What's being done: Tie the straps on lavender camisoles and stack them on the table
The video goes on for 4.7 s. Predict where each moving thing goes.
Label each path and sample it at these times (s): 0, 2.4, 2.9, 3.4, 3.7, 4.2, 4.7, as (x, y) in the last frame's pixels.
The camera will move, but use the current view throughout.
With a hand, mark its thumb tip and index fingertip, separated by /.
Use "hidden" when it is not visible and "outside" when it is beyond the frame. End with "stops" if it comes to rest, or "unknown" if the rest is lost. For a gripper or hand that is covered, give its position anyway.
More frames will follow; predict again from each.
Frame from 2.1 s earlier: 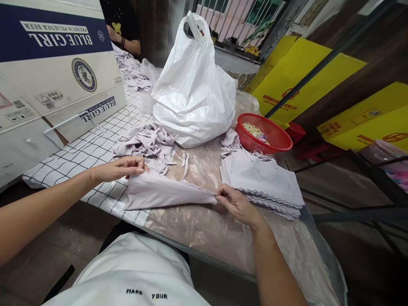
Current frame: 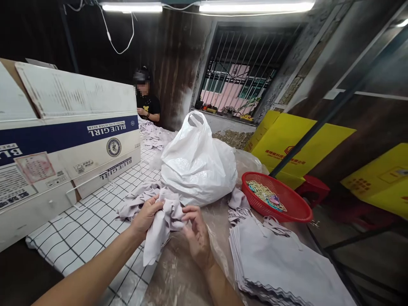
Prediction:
lavender camisole: (163, 221) (158, 148) (159, 141) (160, 133) (151, 123) hidden hidden
lavender camisole: hidden hidden hidden (151, 226) (149, 227) (146, 240) (153, 242)
left hand: (172, 204)/(171, 198) (155, 141)/(151, 141) unknown

